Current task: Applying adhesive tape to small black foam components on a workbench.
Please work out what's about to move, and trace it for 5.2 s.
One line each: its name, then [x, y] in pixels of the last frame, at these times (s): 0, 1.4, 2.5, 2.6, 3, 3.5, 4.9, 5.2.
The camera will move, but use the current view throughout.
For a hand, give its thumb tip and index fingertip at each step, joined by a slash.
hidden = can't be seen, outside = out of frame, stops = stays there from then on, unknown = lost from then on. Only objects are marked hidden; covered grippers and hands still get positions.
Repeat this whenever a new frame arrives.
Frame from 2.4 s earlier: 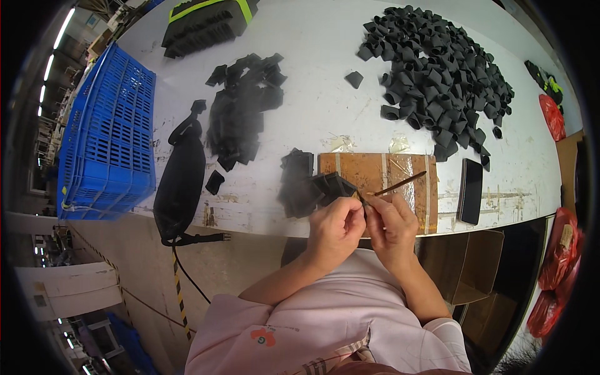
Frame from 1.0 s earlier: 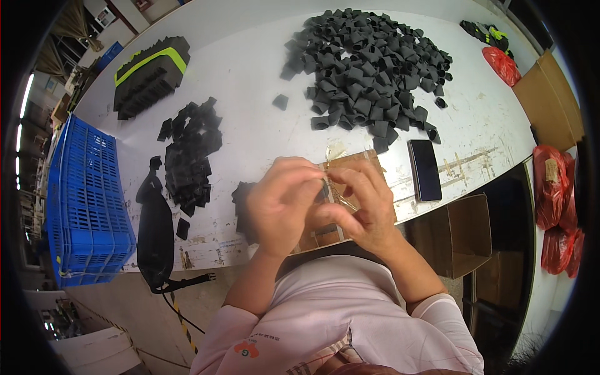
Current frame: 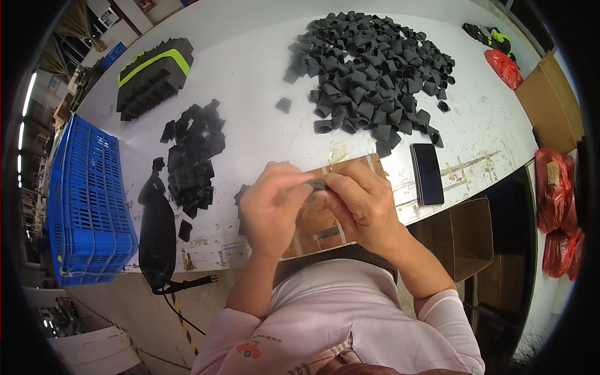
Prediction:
small black fabric sleeve: hidden [339, 223] [291, 222] [295, 224] [300, 228] [299, 218] [328, 184] [316, 189]
left hand: [311, 188]/[310, 179] [320, 229]/[315, 228] [274, 231]/[269, 221] [270, 229]/[276, 220] [289, 235]/[291, 233] [294, 231]/[293, 227] [308, 183]/[297, 153] [300, 186]/[301, 178]
right hand: [323, 199]/[332, 181] [342, 218]/[344, 219] [290, 212]/[284, 217] [295, 213]/[289, 218] [299, 219]/[296, 225] [312, 221]/[323, 210] [330, 178]/[337, 179] [313, 204]/[327, 178]

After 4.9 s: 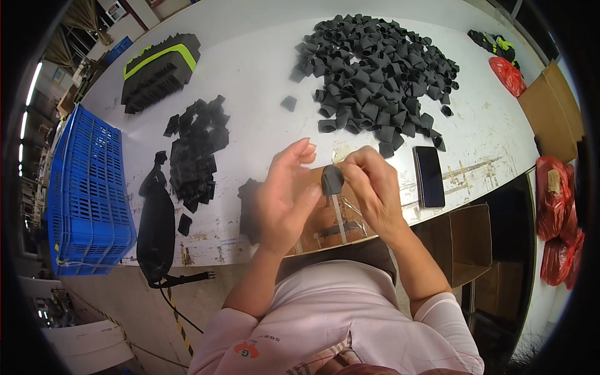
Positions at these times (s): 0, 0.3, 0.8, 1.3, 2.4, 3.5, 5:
small black fabric sleeve: [332, 180] [321, 183] [316, 189] hidden hidden hidden hidden
small black fabric sleeve: hidden hidden hidden [289, 208] [315, 209] [322, 218] [333, 184]
left hand: [313, 178]/[302, 148] [305, 180]/[306, 172] [291, 189]/[293, 188] [291, 207]/[280, 199] [301, 220]/[303, 214] [313, 215]/[309, 205] [319, 182]/[325, 173]
right hand: [334, 174]/[340, 176] [317, 199]/[332, 173] [330, 191]/[334, 184] [362, 166]/[357, 176] [320, 208]/[312, 213] [334, 218]/[332, 218] [333, 193]/[340, 175]

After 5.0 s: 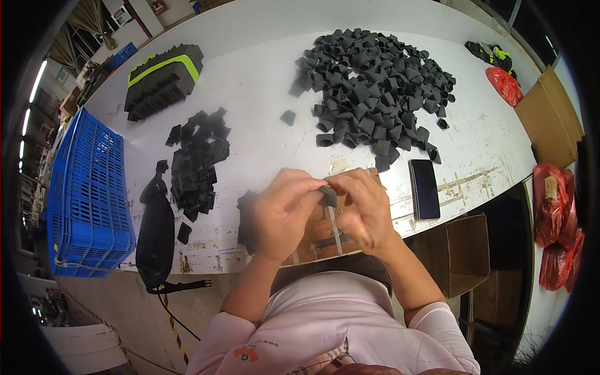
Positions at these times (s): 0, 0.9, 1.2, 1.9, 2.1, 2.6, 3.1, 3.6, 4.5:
small black fabric sleeve: [327, 196] [329, 190] [307, 190] [321, 195] [360, 97] hidden hidden hidden hidden
small black fabric sleeve: hidden hidden hidden hidden hidden hidden [301, 231] [312, 246] [318, 227]
left hand: [315, 194]/[320, 185] [318, 189]/[320, 181] [276, 185]/[286, 186] [313, 191]/[315, 184] [288, 208]/[281, 195] [286, 232]/[284, 229] [293, 243]/[290, 234] [302, 245]/[302, 244] [307, 224]/[305, 215]
right hand: [327, 205]/[334, 187] [325, 204]/[327, 190] [322, 202]/[326, 186] [329, 196]/[332, 190] [368, 129]/[357, 142] [317, 244]/[321, 248] [312, 235]/[313, 237] [328, 247]/[316, 238] [329, 228]/[327, 226]

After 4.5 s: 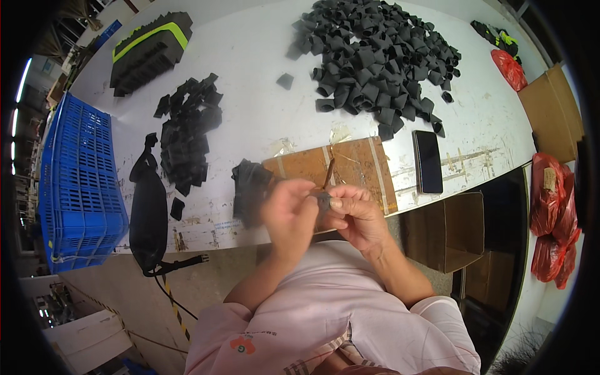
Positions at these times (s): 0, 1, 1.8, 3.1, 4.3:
small black fabric sleeve: [322, 200] [330, 172] [314, 168] [335, 149] hidden
left hand: [310, 196]/[308, 187] [316, 166]/[307, 128] [290, 164]/[294, 162] [345, 147]/[334, 144] [370, 156]/[365, 160]
right hand: [334, 201]/[332, 200] [341, 163]/[345, 158] [336, 171]/[334, 159] [359, 173]/[357, 163] unknown

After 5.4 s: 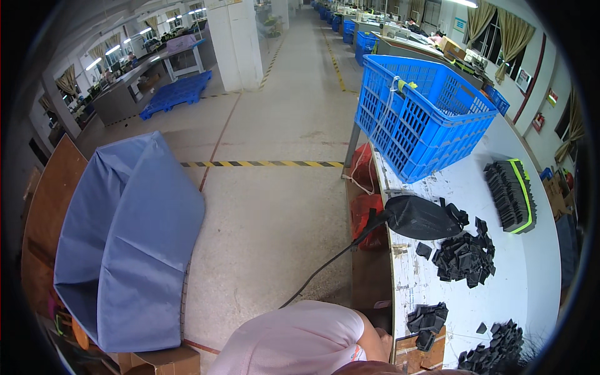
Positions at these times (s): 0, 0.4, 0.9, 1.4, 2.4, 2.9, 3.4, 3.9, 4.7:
small black fabric sleeve: hidden hidden hidden [383, 372] [420, 355] [417, 358] [420, 364] outside [455, 374]
left hand: outside/[413, 372] [426, 369]/[413, 365] outside outside/[428, 371] [426, 344]/[419, 348] [413, 355]/[411, 355] [423, 360]/[425, 357] [447, 366]/[455, 364] [459, 365]/[465, 365]
right hand: [414, 321]/[417, 316] [393, 301]/[394, 299] [369, 344]/[371, 343] outside/[381, 374] [409, 363]/[417, 363] [409, 363]/[416, 363] [418, 368]/[420, 367] outside outside

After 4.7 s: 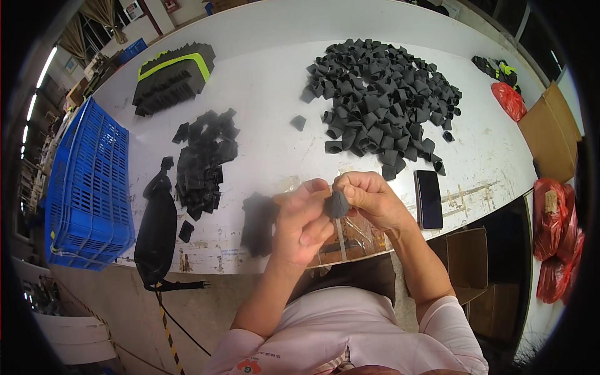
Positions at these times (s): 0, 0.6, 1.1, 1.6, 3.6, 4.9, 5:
small black fabric sleeve: [337, 203] [343, 204] [325, 196] [333, 197] hidden hidden hidden
small black fabric sleeve: hidden hidden hidden hidden [331, 254] [324, 240] [328, 239]
left hand: [318, 200]/[324, 184] [331, 196]/[333, 178] [299, 194]/[305, 190] [325, 199]/[325, 192] [314, 250]/[318, 248] [313, 237]/[312, 228] [310, 231]/[307, 220]
right hand: [344, 184]/[344, 202] [343, 203]/[349, 189] [334, 209]/[340, 193] [339, 208]/[342, 201] [333, 242]/[330, 247] [332, 237]/[332, 248] [339, 224]/[339, 238]

